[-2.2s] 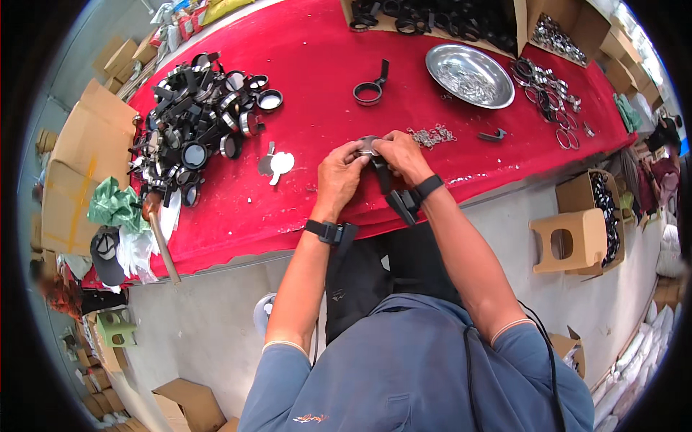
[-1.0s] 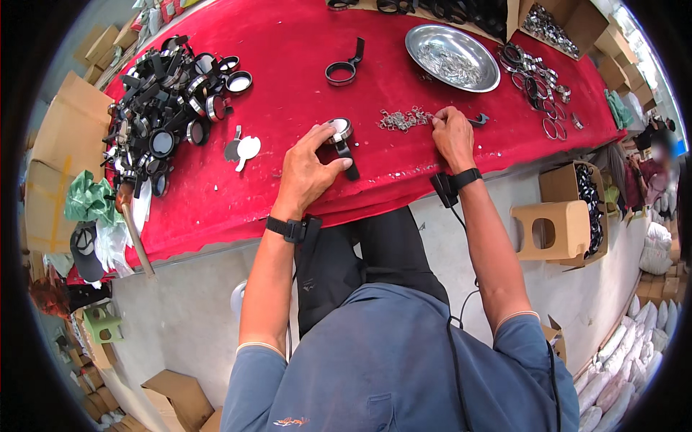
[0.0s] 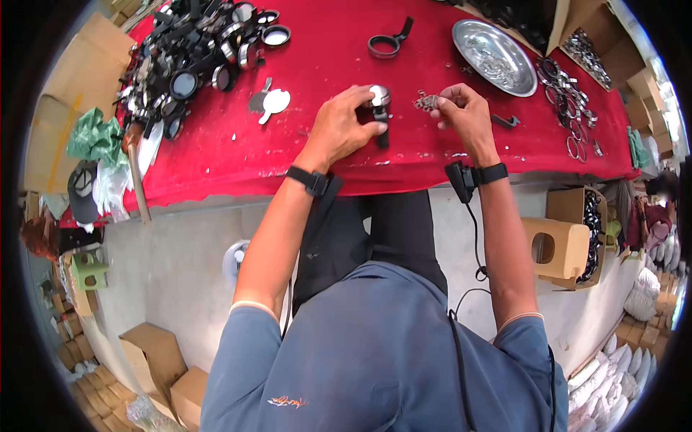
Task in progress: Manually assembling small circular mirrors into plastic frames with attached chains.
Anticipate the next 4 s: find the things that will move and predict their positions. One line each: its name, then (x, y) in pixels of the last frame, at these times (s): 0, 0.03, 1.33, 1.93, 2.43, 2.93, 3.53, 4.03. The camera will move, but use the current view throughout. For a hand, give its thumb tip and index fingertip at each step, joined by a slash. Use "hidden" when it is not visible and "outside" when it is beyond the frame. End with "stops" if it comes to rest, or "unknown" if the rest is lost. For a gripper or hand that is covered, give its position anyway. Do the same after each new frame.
left hand: (381, 126)/(374, 91) (383, 125)/(376, 90) (377, 100)/(379, 91) (370, 104)/(367, 103) (360, 104)/(365, 92) (358, 105)/(362, 95) (363, 109)/(362, 104) (371, 105)/(373, 93)
right hand: (439, 98)/(438, 98) (434, 100)/(433, 99) (393, 109)/(391, 99) (495, 64)/(493, 60) (487, 69)/(485, 68) (483, 72)/(481, 70) (469, 86)/(469, 73) (420, 115)/(414, 111)

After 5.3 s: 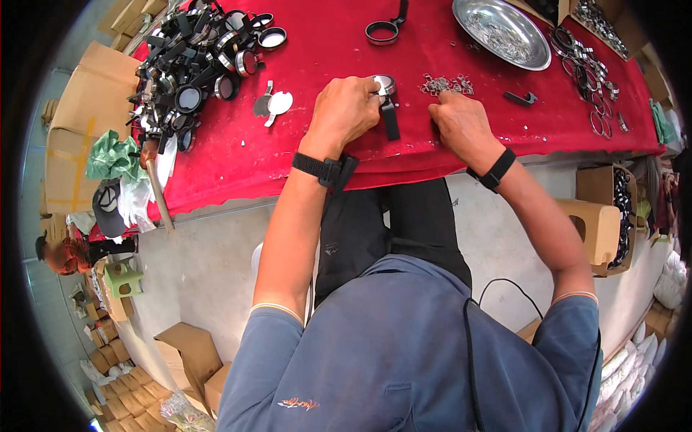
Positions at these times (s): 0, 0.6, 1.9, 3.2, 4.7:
black L-shaped plastic piece: (521, 99) (521, 99) (521, 99) (521, 99) (400, 90)
left hand: (375, 97)/(375, 92) (375, 98)/(374, 94) (374, 99)/(375, 90) (375, 99)/(377, 84) (397, 109)/(386, 83)
right hand: (439, 115)/(441, 116) (409, 87)/(406, 88) (388, 91)/(388, 96) (390, 109)/(388, 95) (397, 99)/(411, 94)

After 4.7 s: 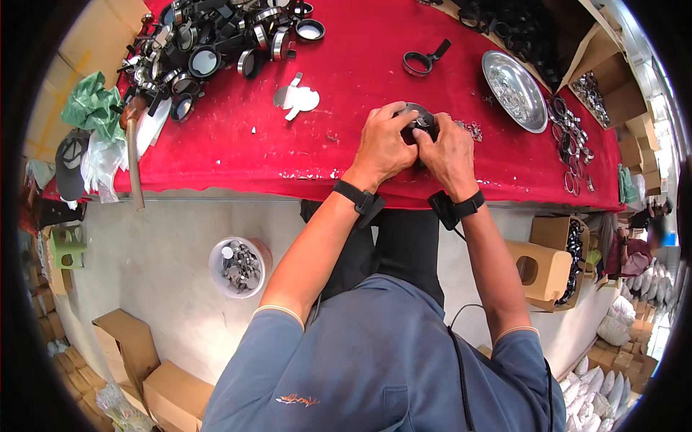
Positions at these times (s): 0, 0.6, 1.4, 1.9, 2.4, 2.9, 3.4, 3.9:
black ring frame with handle and shiny metal lid: (415, 119) (416, 119) (428, 119) (396, 101) outside outside hidden hidden
black ring frame with handle and metal band: (417, 63) (417, 63) (417, 63) (417, 63) (417, 63) (417, 62) (423, 144) (424, 115)
black L-shaped plastic piece: (429, 122) (429, 125) (463, 135) (481, 138) (488, 141) (499, 146) (509, 151) (509, 151)
left hand: (418, 138)/(415, 111) (419, 144)/(416, 115) (424, 157)/(412, 107) (396, 142)/(393, 96) outside (401, 77)/(410, 64) (411, 122)/(414, 123) (299, 98)/(292, 86)
right hand: (422, 129)/(433, 127) (429, 131)/(432, 128) (454, 138)/(458, 132) (480, 139)/(480, 129) (487, 146)/(489, 137) (492, 150)/(499, 131) (442, 164)/(457, 135) (423, 136)/(435, 126)

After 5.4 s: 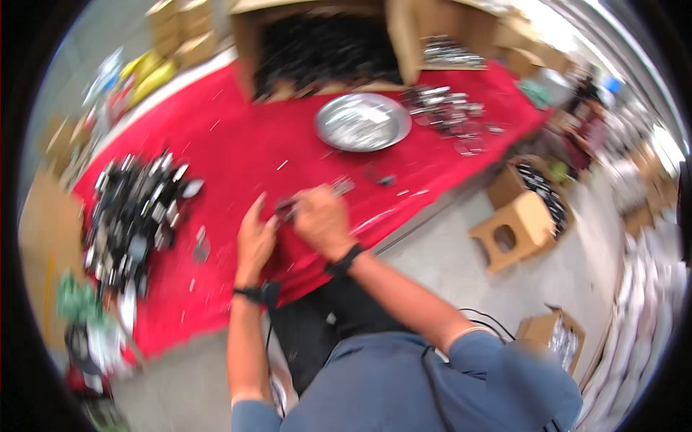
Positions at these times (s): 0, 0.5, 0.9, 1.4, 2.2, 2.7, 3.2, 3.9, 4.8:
left hand: (268, 215)/(259, 195) (289, 213)/(282, 199) (287, 217)/(278, 203) (287, 218)/(278, 205) (286, 217)/(280, 205) (285, 217)/(280, 208) (296, 213)/(290, 204) (292, 219)/(282, 205) (308, 228)/(292, 205)
right hand: (297, 205)/(295, 202) (298, 206)/(295, 202) (297, 212)/(299, 211) (297, 217)/(298, 213) (294, 219)/(297, 217) (294, 222)/(294, 217) (306, 192)/(313, 195) (299, 202)/(304, 206) (323, 206)/(323, 207)

